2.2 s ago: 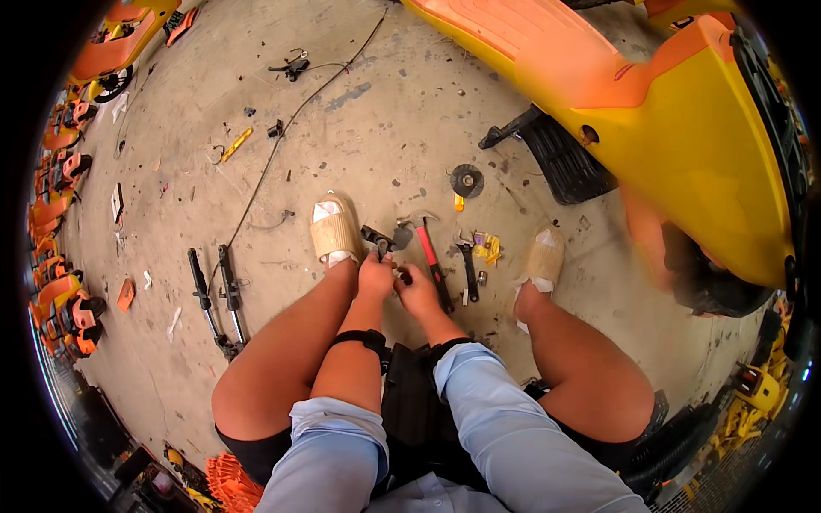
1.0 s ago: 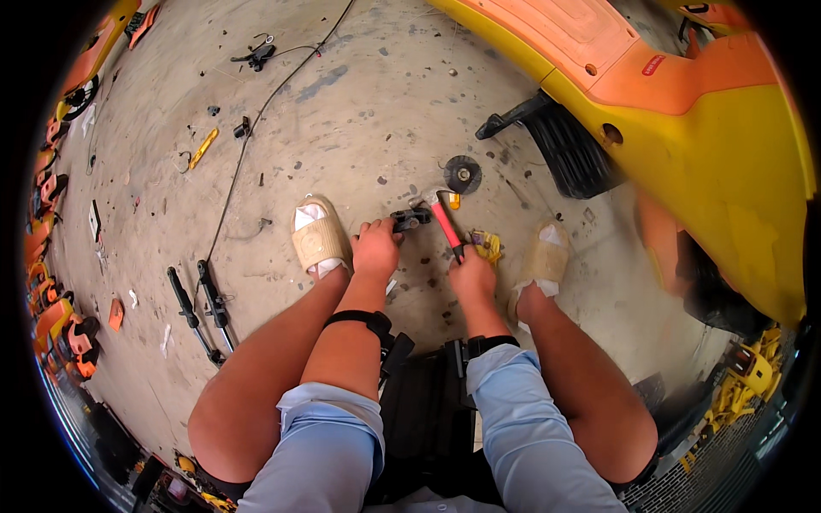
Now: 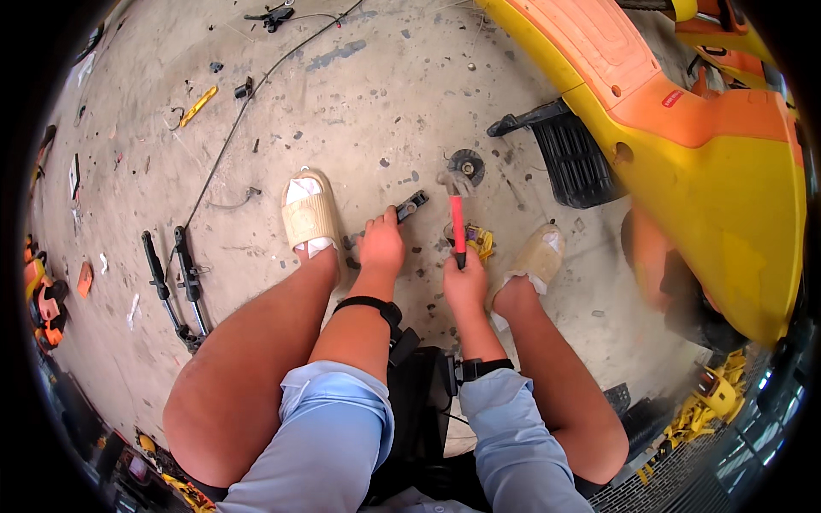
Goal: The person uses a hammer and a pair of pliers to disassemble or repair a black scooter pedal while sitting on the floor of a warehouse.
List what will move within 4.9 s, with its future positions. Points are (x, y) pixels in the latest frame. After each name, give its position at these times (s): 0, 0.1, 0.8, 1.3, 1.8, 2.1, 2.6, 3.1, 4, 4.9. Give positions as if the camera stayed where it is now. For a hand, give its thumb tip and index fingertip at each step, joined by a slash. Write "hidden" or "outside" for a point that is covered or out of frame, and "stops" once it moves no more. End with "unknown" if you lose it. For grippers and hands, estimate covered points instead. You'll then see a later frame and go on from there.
red-handled claw hammer: (458, 223) (470, 218) (456, 230) (462, 239) (470, 210) (444, 230) (451, 217) (488, 233) (513, 195) (449, 226)
black pedal with crank arm: (409, 205) (406, 206) (423, 205) (427, 208) (419, 212) (417, 218) (420, 205) (418, 206) (411, 209) (412, 202)
left hand: (399, 227)/(392, 212) (395, 229)/(388, 217) (408, 223)/(401, 218) (405, 227)/(397, 213) (410, 234)/(400, 229) (399, 238)/(388, 233) (397, 226)/(396, 216) (396, 230)/(393, 217) (389, 229)/(387, 221) (399, 219)/(396, 207)
right hand: (451, 257)/(456, 250) (453, 248)/(461, 239) (461, 253)/(466, 245) (453, 267)/(458, 260) (460, 246)/(463, 239) (441, 266)/(445, 260) (449, 251)/(451, 246) (461, 261)/(467, 255) (471, 232)/(476, 225) (449, 265)/(449, 262)

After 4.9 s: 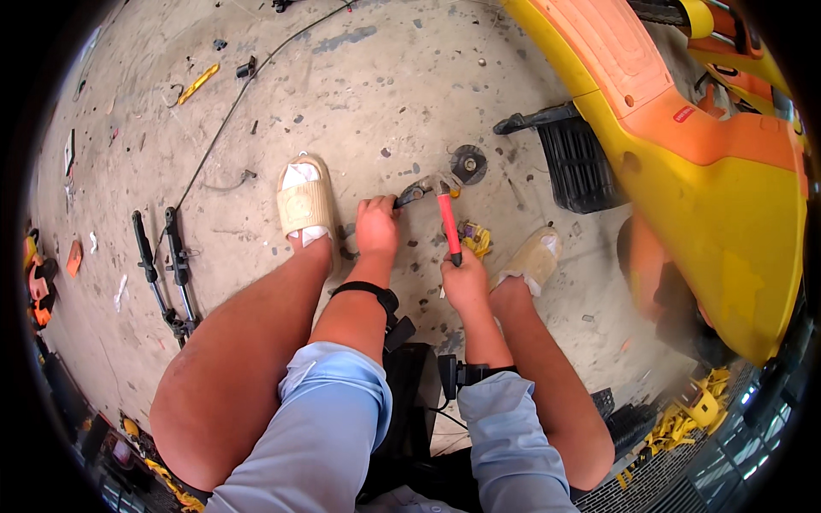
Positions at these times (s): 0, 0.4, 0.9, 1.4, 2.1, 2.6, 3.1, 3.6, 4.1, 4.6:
red-handled claw hammer: (448, 222) (466, 211) (473, 226) (459, 231) (443, 227) (439, 231) (467, 218) (462, 172) (461, 208) (423, 205)
black pedal with crank arm: (410, 195) (417, 191) (420, 203) (416, 195) (411, 195) (405, 194) (405, 172) (405, 168) (405, 169) (396, 167)
left hand: (396, 211)/(394, 199) (392, 216)/(393, 203) (393, 220)/(395, 214) (394, 214)/(392, 204) (387, 213)/(384, 210) (385, 216)/(380, 208) (392, 200)/(384, 190) (393, 196)/(383, 186) (363, 220)/(353, 205) (385, 220)/(366, 204)
right hand: (445, 261)/(445, 259) (460, 242)/(465, 234) (457, 262)/(458, 259) (448, 268)/(447, 269) (440, 261)/(442, 259) (429, 264)/(432, 265) (451, 255)/(452, 254) (448, 220)/(450, 215) (438, 221)/(447, 212) (428, 243)/(434, 240)

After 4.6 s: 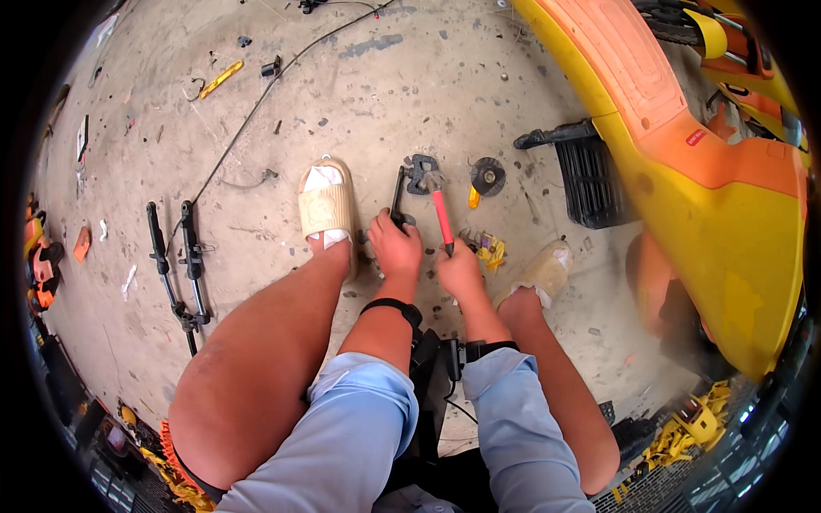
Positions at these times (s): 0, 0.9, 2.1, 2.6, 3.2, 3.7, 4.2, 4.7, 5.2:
red-handled claw hammer: (441, 214) (437, 224) (457, 172) (452, 222) (513, 10) (436, 168) (392, 108) (363, 127) (345, 179)
black pedal with crank arm: (417, 176) (405, 181) (399, 169) (418, 171) (418, 171) (418, 171) (418, 171) (418, 171) (411, 187)
left hand: (404, 227)/(386, 211) (403, 237)/(379, 222) (397, 190)/(382, 186) (118, 201)/(122, 120) (147, 80)/(159, 48) (310, 123)/(292, 90) (294, 171)/(287, 114) (328, 155)/(325, 98) (333, 216)/(329, 155)
right hand: (445, 252)/(450, 250) (437, 259)/(440, 251) (443, 215)/(444, 207) (431, 218)/(433, 206) (477, 94)/(462, 77) (429, 203)/(426, 203) (396, 137)/(412, 133) (383, 153)/(391, 150) (372, 195)/(373, 191)

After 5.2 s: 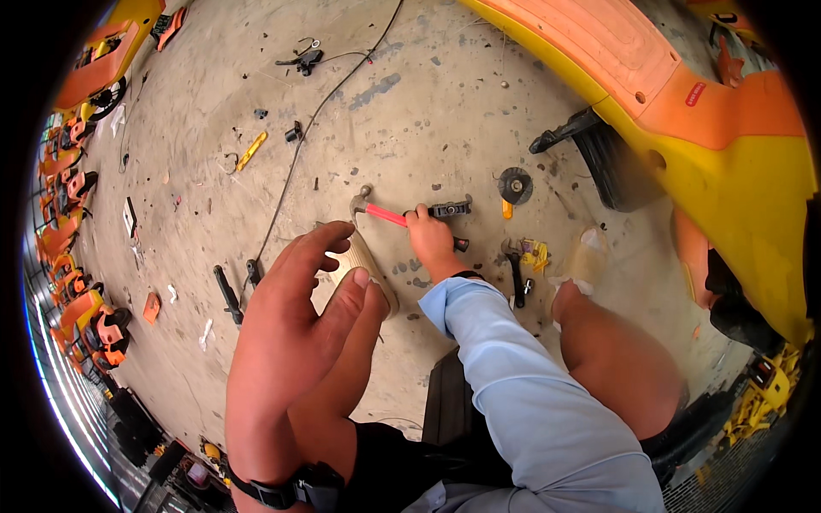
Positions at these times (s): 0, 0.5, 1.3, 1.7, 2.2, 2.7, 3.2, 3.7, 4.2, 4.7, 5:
red-handled claw hammer: (386, 215) (445, 233) hidden (493, 232) (500, 249) (564, 204) (559, 201) (563, 191) (469, 163) (482, 186) (479, 181)
black pedal with crank arm: (449, 209) (592, 201) (592, 201) (592, 201) (592, 201) (592, 201) (592, 201) (613, 222) (459, 186) (457, 179) (454, 180)
left hand: (357, 278)/(344, 233) (341, 248)/(321, 199) (183, 221)/(196, 188) (147, 265)/(154, 223) (256, 222)/(256, 175) (322, 257)/(317, 201) (309, 261)/(303, 207) (349, 284)/(337, 223) (353, 320)/(335, 250) (320, 333)/(307, 273) (323, 325)/(314, 267)
right hand: (414, 225)/(414, 221) (437, 261)/(442, 254) (508, 106)/(462, 62) (490, 261)/(492, 261) (497, 280)/(497, 280) (572, 229)/(574, 222) (575, 218)/(574, 207) (578, 209)/(581, 201) (475, 194)/(486, 178) (463, 206)/(472, 201) (461, 203)/(472, 200)

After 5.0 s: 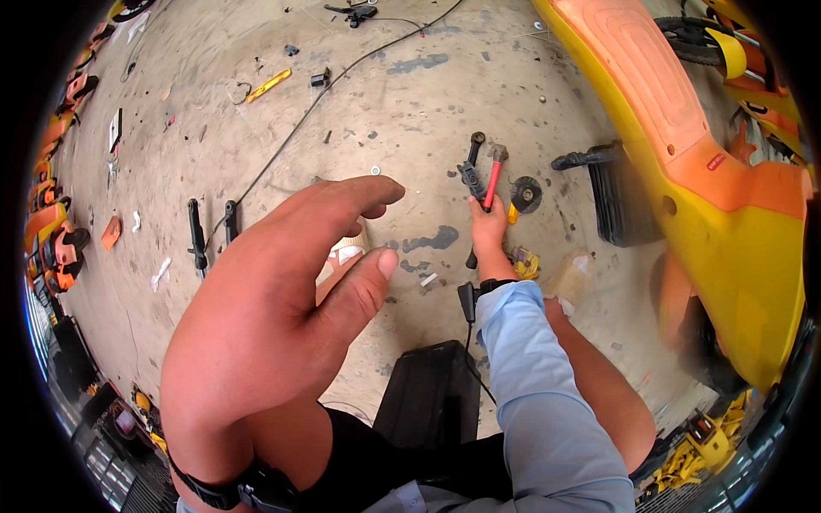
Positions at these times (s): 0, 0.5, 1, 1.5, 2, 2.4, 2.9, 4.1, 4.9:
red-handled claw hammer: (493, 182) (494, 209) (484, 232) (494, 230) (482, 233) (484, 226) hidden (518, 245) (484, 261)
black pedal with crank arm: (471, 173) (473, 171) (473, 171) (473, 171) (473, 171) (473, 171) (473, 171) (473, 171) (474, 242)
left hand: (385, 272)/(391, 198) (437, 253)/(434, 168) (431, 237)/(420, 165) (460, 192)/(440, 122) (453, 204)/(435, 138) (431, 197)/(414, 137) (232, 83)/(234, 56) (424, 172)/(406, 117) (477, 244)/(469, 225)
right hand: (470, 198)/(480, 198) (476, 236)/(472, 232) (473, 240)/(472, 235) (478, 252)/(477, 259) (465, 252)/(470, 267) (467, 251)/(470, 270) unknown

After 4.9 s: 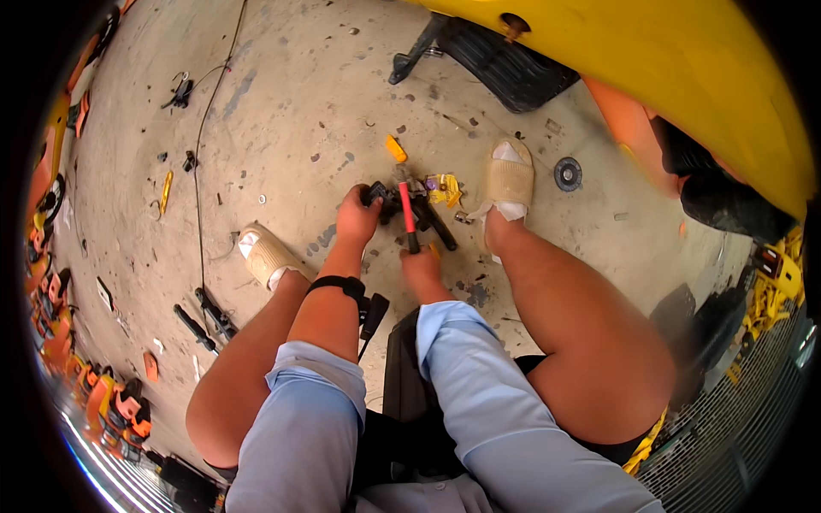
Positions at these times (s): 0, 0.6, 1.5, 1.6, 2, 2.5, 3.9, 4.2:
red-handled claw hammer: (407, 209) outside (143, 397) (114, 365) (97, 333) (106, 338) (121, 318) (140, 253)
black pedal with crank arm: (381, 200) (237, 173) (183, 416) (173, 408) (153, 389) (144, 365) (198, 497) (175, 439)
left hand: (380, 201)/(366, 189) (181, 171)/(203, 152) (116, 394)/(147, 376) (112, 402)/(138, 378) (116, 412)/(115, 369) (105, 369)/(112, 330) (269, 501)/outside (230, 463)/(128, 435)
right hand: (404, 251)/(410, 256) (306, 103)/(327, 105) (231, 463)/(221, 420) (219, 454)/(218, 411) (186, 427)/(182, 382) (182, 415)/(172, 371) (312, 465)/(285, 445) (283, 422)/(273, 386)

